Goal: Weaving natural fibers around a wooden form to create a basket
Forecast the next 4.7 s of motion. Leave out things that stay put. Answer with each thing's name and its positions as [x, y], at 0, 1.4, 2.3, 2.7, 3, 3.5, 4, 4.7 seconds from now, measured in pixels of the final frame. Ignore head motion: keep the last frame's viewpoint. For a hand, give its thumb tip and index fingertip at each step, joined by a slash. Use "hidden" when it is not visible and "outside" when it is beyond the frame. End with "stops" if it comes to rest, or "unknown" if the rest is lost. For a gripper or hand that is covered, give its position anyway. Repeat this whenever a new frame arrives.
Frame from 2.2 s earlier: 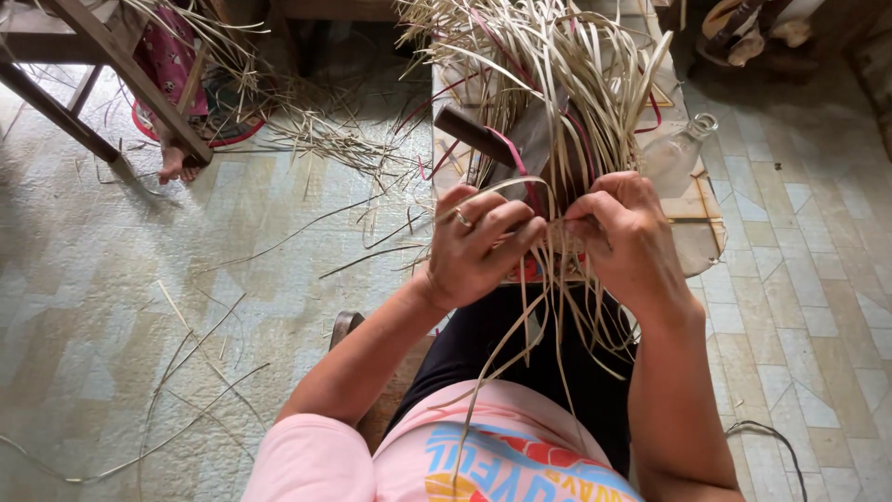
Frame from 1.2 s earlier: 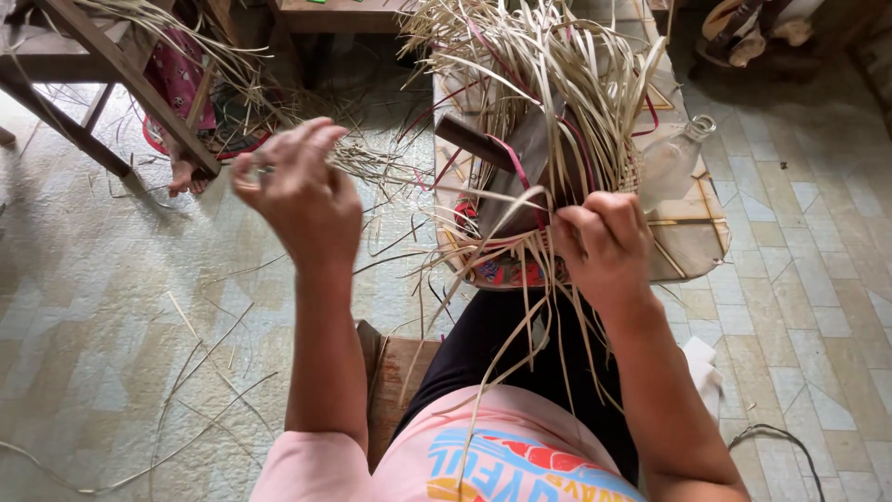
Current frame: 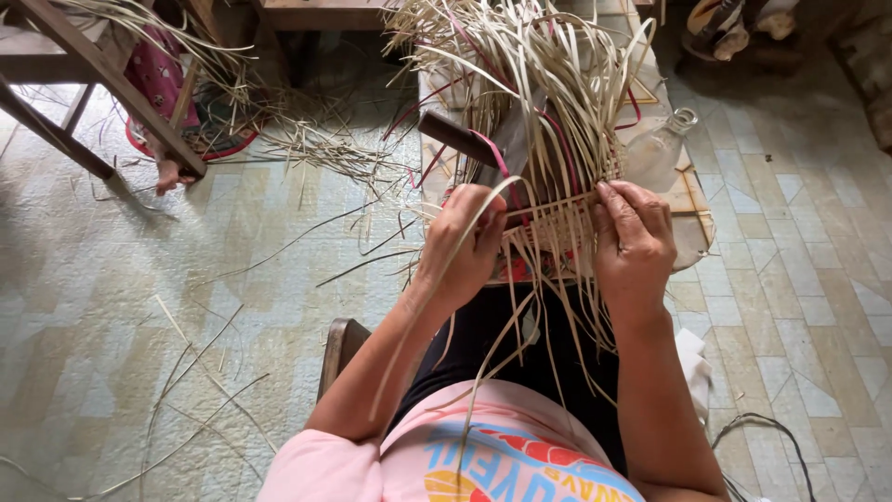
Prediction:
pink fiber strip: [499, 159] [471, 128] [382, 206] [439, 259] [433, 298] [425, 330] [548, 134] [507, 175]
left hand: [501, 218]/[499, 208] [523, 223]/[514, 165] [527, 228]/[521, 163] [530, 222]/[522, 157] [517, 228]/[515, 160] [532, 234]/[525, 160] [512, 226]/[511, 163] [522, 225]/[521, 150]
right hand: [599, 202]/[598, 181] [515, 182]/[522, 184] [532, 183]/[525, 192] [513, 192]/[523, 200] [537, 245]/[531, 242] [526, 257]/[518, 258] [616, 204]/[637, 211] [531, 249]/[534, 242]

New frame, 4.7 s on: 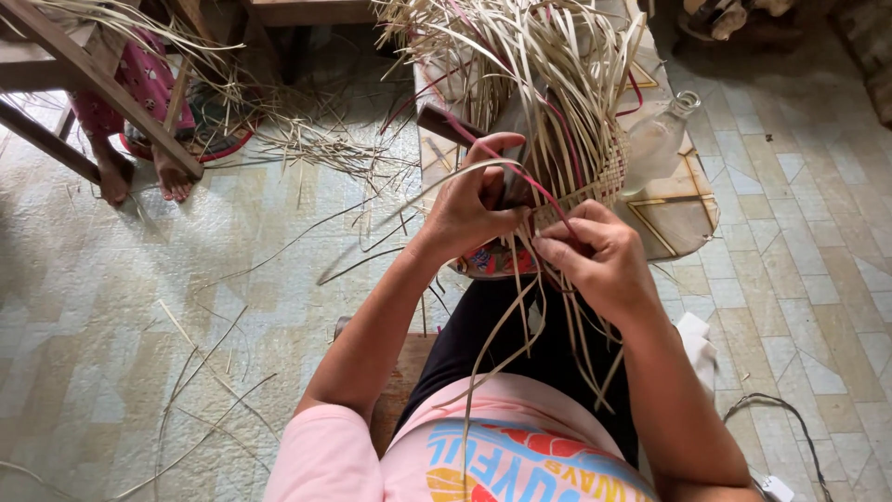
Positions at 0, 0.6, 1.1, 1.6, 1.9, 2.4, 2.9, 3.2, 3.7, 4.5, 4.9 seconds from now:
pink fiber strip: [516, 170] [432, 127] [337, 105] [369, 241] [408, 152] [477, 88] [477, 88] [477, 88] [477, 88] hidden hidden
bunch of pale fiber strips: hidden hidden hidden hidden [555, 224] [559, 219] [567, 147] [573, 155] [563, 163] [573, 195] [577, 131]
left hand: [528, 219]/[524, 142] [536, 218]/[521, 134] [536, 217]/[528, 142] [545, 221]/[528, 120] [544, 220]/[530, 119] [539, 215]/[526, 120] [545, 213]/[528, 123] [546, 211]/[541, 138] [546, 217]/[529, 129] [548, 214]/[531, 120] [550, 210]/[534, 122]
right hand: [538, 243]/[540, 236] [531, 180]/[530, 184] [530, 184]/[540, 164] [535, 146]/[534, 150] [538, 248]/[539, 256] [542, 234]/[556, 238] [554, 164]/[545, 168] [568, 204]/[563, 188] [550, 176]/[558, 176] [560, 241]/[562, 231] [564, 172]/[561, 158]

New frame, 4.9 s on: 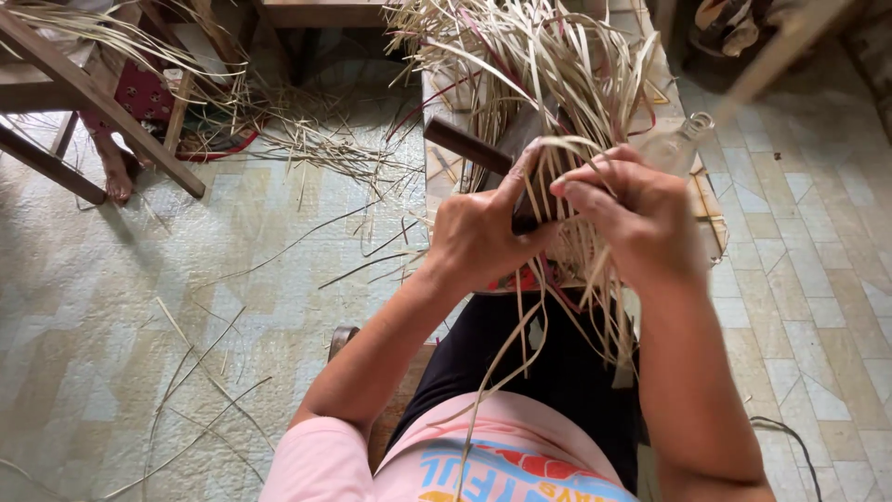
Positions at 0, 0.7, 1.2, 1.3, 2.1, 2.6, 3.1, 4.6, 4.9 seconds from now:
partly woven basket on dark wooden form: [546, 176] [549, 168] [552, 170] [553, 167] [554, 165] [553, 159] [559, 161] [557, 165] [563, 157]
bunch of pale fiber strips: [585, 153] [576, 195] [601, 234] [593, 226] [583, 240] [593, 179] [607, 184] [615, 189] [620, 161]
left hand: [555, 231]/[541, 141] [553, 238]/[546, 148] [563, 231]/[544, 146] [564, 229]/[544, 147] [567, 225]/[563, 114] [562, 216]/[566, 108] [570, 207]/[600, 129] [559, 212]/[583, 103] [563, 213]/[570, 89]
right hand: [570, 194]/[568, 181] [565, 207]/[579, 199] [583, 262]/[588, 253] [587, 275]/[599, 258] [576, 262]/[581, 268] [575, 204]/[574, 197] [581, 201]/[584, 194] [596, 209]/[608, 217] [604, 182]/[608, 200]

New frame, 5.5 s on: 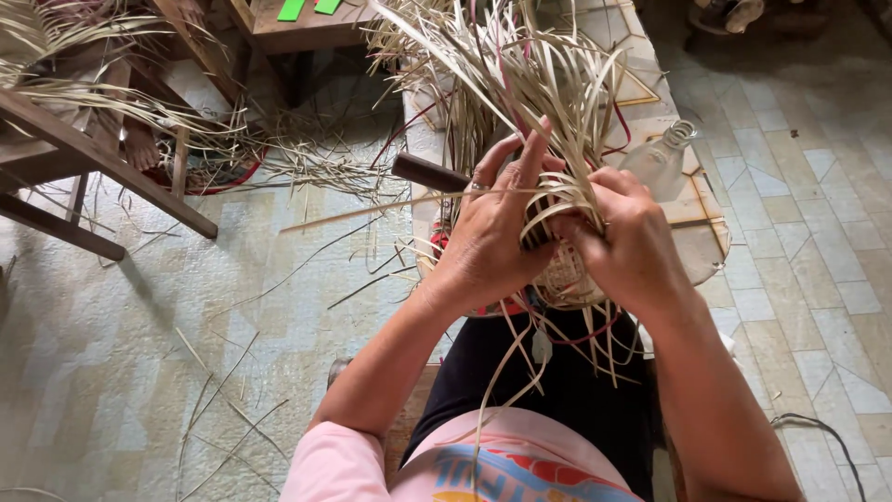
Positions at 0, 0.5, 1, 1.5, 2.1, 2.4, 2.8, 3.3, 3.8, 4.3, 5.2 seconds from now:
bunch of pale fiber strips: [580, 198] [602, 233] [613, 248] [609, 235] [605, 193] [585, 202] [603, 231] [608, 247] [609, 197] [599, 201] [624, 232]
left hand: [548, 241]/[544, 127] [557, 243]/[538, 120] [547, 246]/[551, 125] [557, 233]/[564, 125] [540, 234]/[575, 147] [551, 231]/[573, 157] [559, 237]/[577, 152] [546, 240]/[588, 152] [565, 224]/[554, 115] [553, 222]/[562, 104] [576, 226]/[567, 109]
right hand: [561, 222]/[554, 166] [586, 269]/[586, 265] [592, 278]/[582, 267] [581, 266]/[581, 262] [580, 215]/[598, 181] [573, 205]/[570, 176] [570, 271]/[575, 268] [576, 270]/[579, 260] [586, 231]/[616, 252] [588, 217]/[577, 204] [604, 275]/[610, 274]

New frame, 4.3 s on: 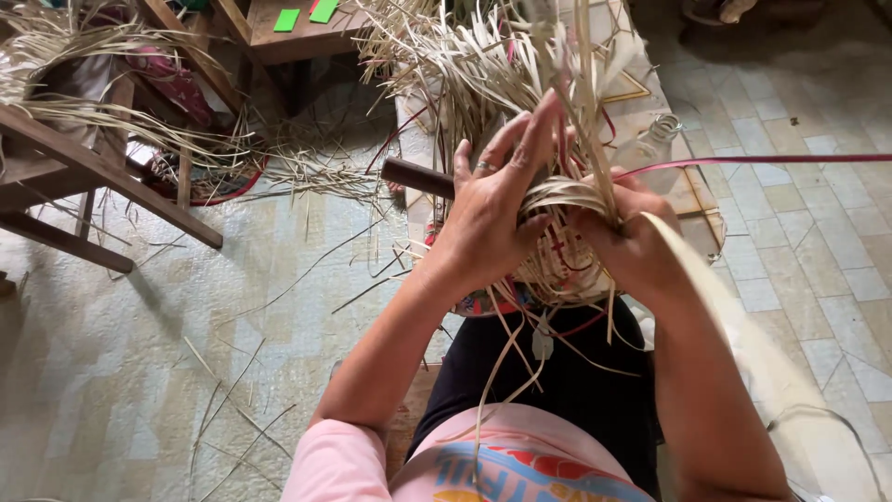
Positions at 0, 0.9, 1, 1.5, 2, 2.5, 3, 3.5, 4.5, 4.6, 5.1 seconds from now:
bunch of pale fiber strips: [588, 198] [611, 228] [619, 213] [613, 230] [609, 186] [612, 202] [606, 192] [641, 212] [579, 322] [578, 325] hidden
left hand: [544, 221]/[543, 104] [566, 223]/[548, 109] [556, 233]/[547, 107] [563, 232]/[558, 111] [556, 218]/[554, 117] [574, 216]/[573, 125] [579, 220]/[555, 110] [572, 227]/[557, 110] [480, 66]/[509, 15] [452, 45]/outside [501, 285]/[484, 278]
right hand: [578, 214]/[567, 202] [593, 271]/[599, 270] [625, 235]/[640, 236] [575, 239]/[572, 242] [569, 207]/[577, 218] [590, 212]/[593, 213] [574, 220]/[575, 199] [610, 233]/[614, 218] [592, 324]/[602, 296] [600, 344]/[603, 335] [534, 277]/[525, 270]

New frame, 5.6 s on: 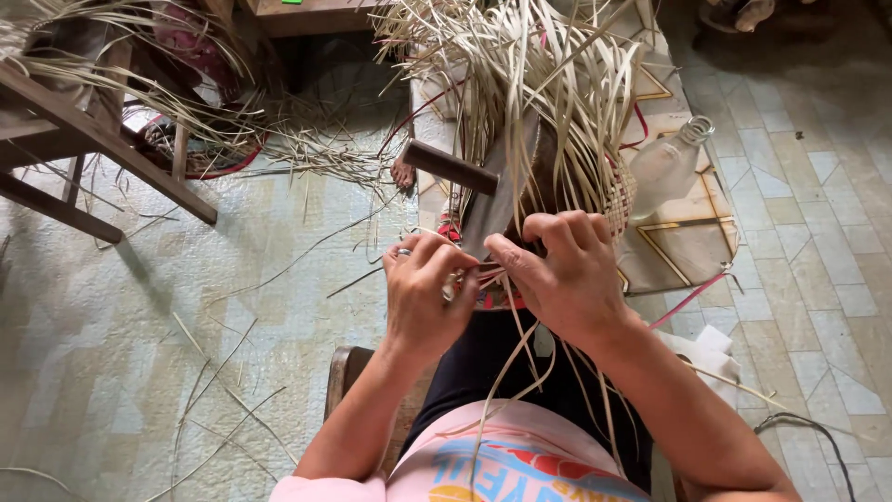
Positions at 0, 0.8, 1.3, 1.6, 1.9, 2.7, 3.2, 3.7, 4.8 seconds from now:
left hand: [477, 272]/[475, 268] [471, 270]/[479, 265] [549, 330]/[560, 335] [537, 325]/[548, 322] [554, 317]/[567, 308] [585, 312]/[608, 300] [572, 283]/[600, 254] [577, 278]/[603, 246] [583, 258]/[587, 220]
right hand: [506, 253]/[489, 240] [626, 227]/[617, 206] [593, 199]/[602, 191] [601, 197]/[602, 181] [607, 204]/[601, 190] [599, 194]/[607, 193] [610, 197]/[599, 180] [604, 187]/[610, 184] [606, 192]/[595, 175]

